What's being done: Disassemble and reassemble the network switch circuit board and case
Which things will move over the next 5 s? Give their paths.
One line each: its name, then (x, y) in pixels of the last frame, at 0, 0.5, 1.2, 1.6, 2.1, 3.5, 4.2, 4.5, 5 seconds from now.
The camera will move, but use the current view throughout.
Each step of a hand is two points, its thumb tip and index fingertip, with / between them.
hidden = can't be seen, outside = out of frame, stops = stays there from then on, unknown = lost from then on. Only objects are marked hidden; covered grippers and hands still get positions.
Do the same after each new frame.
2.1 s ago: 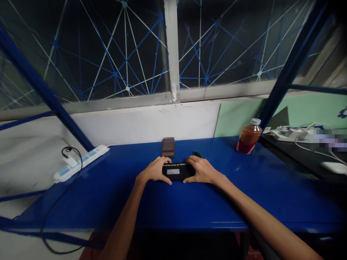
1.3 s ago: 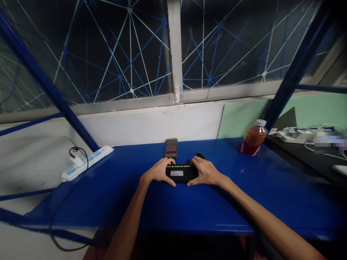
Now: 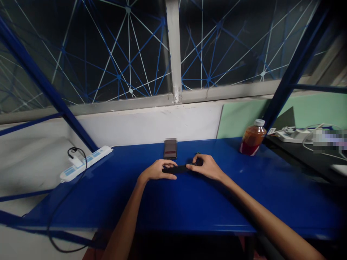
black network switch: (180, 170) (181, 168) (182, 169) (181, 170) (182, 170) (186, 160) (189, 162) (190, 163) (188, 165)
left hand: (176, 178)/(178, 167) (177, 169)/(174, 167) (177, 170)/(180, 164) (175, 170)/(179, 164) (175, 170)/(178, 167) (189, 170)/(183, 155) (185, 165)/(181, 157) (186, 169)/(182, 159) (184, 170)/(182, 159)
right hand: (189, 166)/(195, 164) (191, 162)/(195, 167) (189, 167)/(188, 166) (188, 168)/(187, 168) (187, 175)/(189, 172) (193, 155)/(196, 163) (193, 157)/(198, 165) (193, 159)/(200, 165) (192, 160)/(201, 165)

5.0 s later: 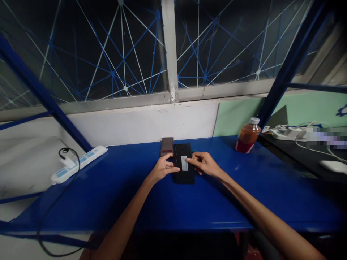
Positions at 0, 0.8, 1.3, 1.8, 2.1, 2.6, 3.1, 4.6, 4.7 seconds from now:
black network switch: (184, 164) (176, 163) (179, 162) (185, 164) stops
left hand: (180, 170)/(179, 158) (174, 164)/(173, 159) (173, 164)/(179, 156) (182, 166)/(182, 160) (182, 165)/(183, 160) (180, 166)/(182, 163) stops
right hand: (188, 159)/(197, 164) (188, 167)/(186, 160) (191, 165)/(186, 158) (189, 159)/(194, 164) stops

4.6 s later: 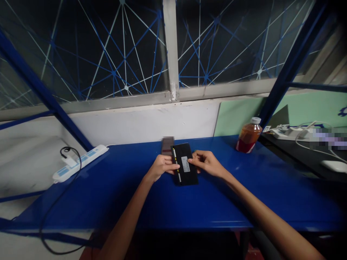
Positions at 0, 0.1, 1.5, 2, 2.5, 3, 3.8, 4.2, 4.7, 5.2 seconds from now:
black network switch: (185, 165) (185, 165) (180, 168) (178, 164) (165, 163) (171, 176) (174, 171) stops
green and black screwdriver: hidden hidden hidden (205, 159) (204, 160) (205, 161) (207, 145) (202, 147) (199, 149) (197, 150)
left hand: (180, 166)/(181, 161) (180, 166)/(181, 162) (179, 165)/(179, 156) (186, 170)/(179, 154) (169, 171)/(168, 154) (172, 189)/(179, 169) (185, 178)/(184, 163) (187, 177)/(185, 162) (186, 168)/(187, 164) (186, 166)/(186, 166)
right hand: (190, 161)/(195, 163) (190, 160)/(195, 164) (188, 161)/(191, 165) (184, 164)/(186, 166) (201, 151)/(207, 150) (199, 158)/(203, 158) (210, 141)/(211, 138) (203, 146)/(205, 142) (203, 144)/(205, 144) (202, 145)/(203, 144)

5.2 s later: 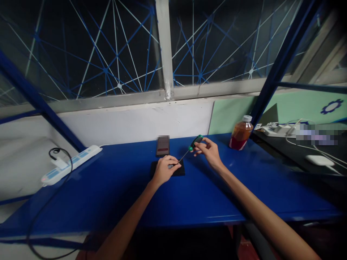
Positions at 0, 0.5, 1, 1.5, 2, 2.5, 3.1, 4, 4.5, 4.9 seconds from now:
black network switch: (169, 169) (169, 169) (169, 168) (168, 168) (169, 162) (168, 161) (169, 164) (168, 164) (166, 163) (168, 160)
green and black screwdriver: (191, 149) (191, 148) (194, 147) (201, 143) (200, 142) (198, 142) (199, 144) (198, 146) stops
left hand: (180, 165)/(180, 165) (180, 164)/(182, 164) (183, 170)/(183, 159) (184, 174)/(182, 159) (179, 168)/(176, 152) (178, 168)/(176, 152) (180, 170)/(177, 154) (180, 170)/(177, 153) (177, 169)/(174, 152) (179, 167)/(176, 150)
right hand: (196, 143)/(197, 142) (195, 144)/(197, 142) (198, 143)/(199, 139) (205, 138)/(208, 137) (206, 138)/(210, 134) (203, 140)/(209, 136) (207, 138)/(206, 135) (207, 138)/(204, 137) (202, 141)/(202, 141) (203, 139)/(204, 140)

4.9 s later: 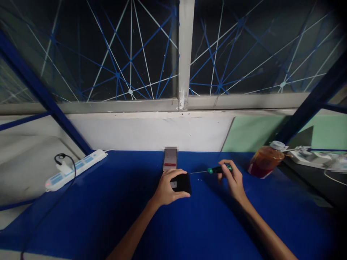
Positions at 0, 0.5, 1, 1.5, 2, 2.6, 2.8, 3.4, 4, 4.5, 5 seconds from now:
black network switch: (177, 184) (178, 184) (178, 184) (177, 191) (177, 193) (176, 190) (176, 191) (177, 193) (177, 194) (175, 191) (175, 191)
left hand: (190, 196)/(187, 173) (192, 198)/(188, 174) (191, 194)/(187, 173) (191, 205)/(189, 181) (192, 206)/(189, 182) (190, 203)/(188, 181) (190, 204)/(188, 181) (192, 206)/(190, 182) (192, 208)/(190, 183) (190, 204)/(188, 181) (189, 203)/(187, 180)
right hand: (221, 165)/(220, 165) (219, 164)/(220, 163) (219, 168)/(220, 163) (220, 168)/(219, 165) (215, 169)/(217, 168) (218, 168)/(217, 165) (216, 168)/(219, 163) (216, 169)/(220, 165) (221, 168)/(221, 172) (220, 169)/(219, 166) (218, 171)/(220, 166)

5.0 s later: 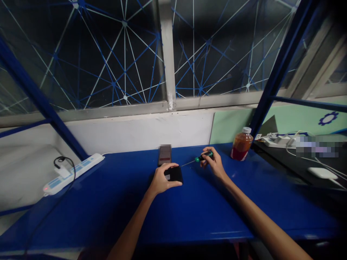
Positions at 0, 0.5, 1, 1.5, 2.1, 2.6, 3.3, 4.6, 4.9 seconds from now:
left hand: (182, 183)/(179, 166) (182, 183)/(179, 166) (183, 184)/(180, 167) (185, 189)/(183, 176) (192, 190)/(186, 170) (191, 174)/(186, 168) (186, 171)/(186, 171) (188, 188)/(187, 168) (185, 177)/(181, 160)

